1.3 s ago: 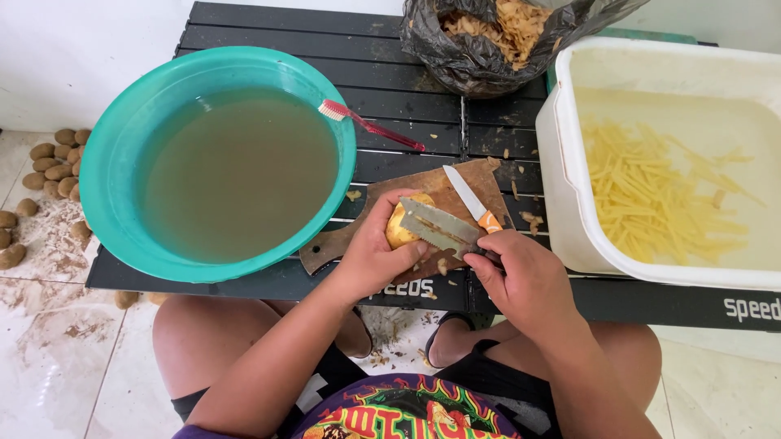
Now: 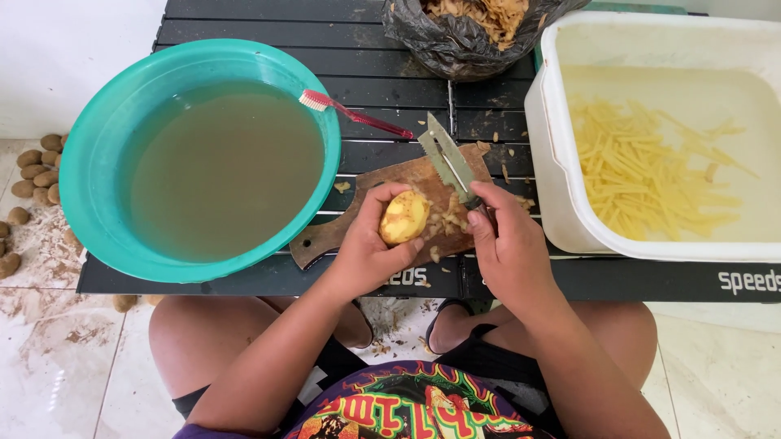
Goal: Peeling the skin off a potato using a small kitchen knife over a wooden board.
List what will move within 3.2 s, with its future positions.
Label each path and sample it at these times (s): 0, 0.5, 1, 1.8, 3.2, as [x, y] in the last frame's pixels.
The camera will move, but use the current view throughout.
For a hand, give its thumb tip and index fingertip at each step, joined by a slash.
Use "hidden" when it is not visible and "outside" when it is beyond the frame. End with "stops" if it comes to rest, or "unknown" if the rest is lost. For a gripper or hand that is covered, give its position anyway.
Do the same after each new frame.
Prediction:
partly peeled yellow potato: [404, 217] [395, 212] [395, 207] [402, 212] [398, 199]
metal peeler knife with black handle: [453, 168] [464, 163] [486, 157] [456, 174] [467, 180]
left hand: [417, 241]/[405, 186] [403, 224]/[398, 181] [405, 239]/[384, 192] [404, 229]/[403, 175] [376, 183]/[397, 173]
right hand: [477, 210]/[474, 180] [488, 213]/[493, 177] [496, 208]/[513, 178] [476, 228]/[487, 193] [485, 232]/[496, 209]

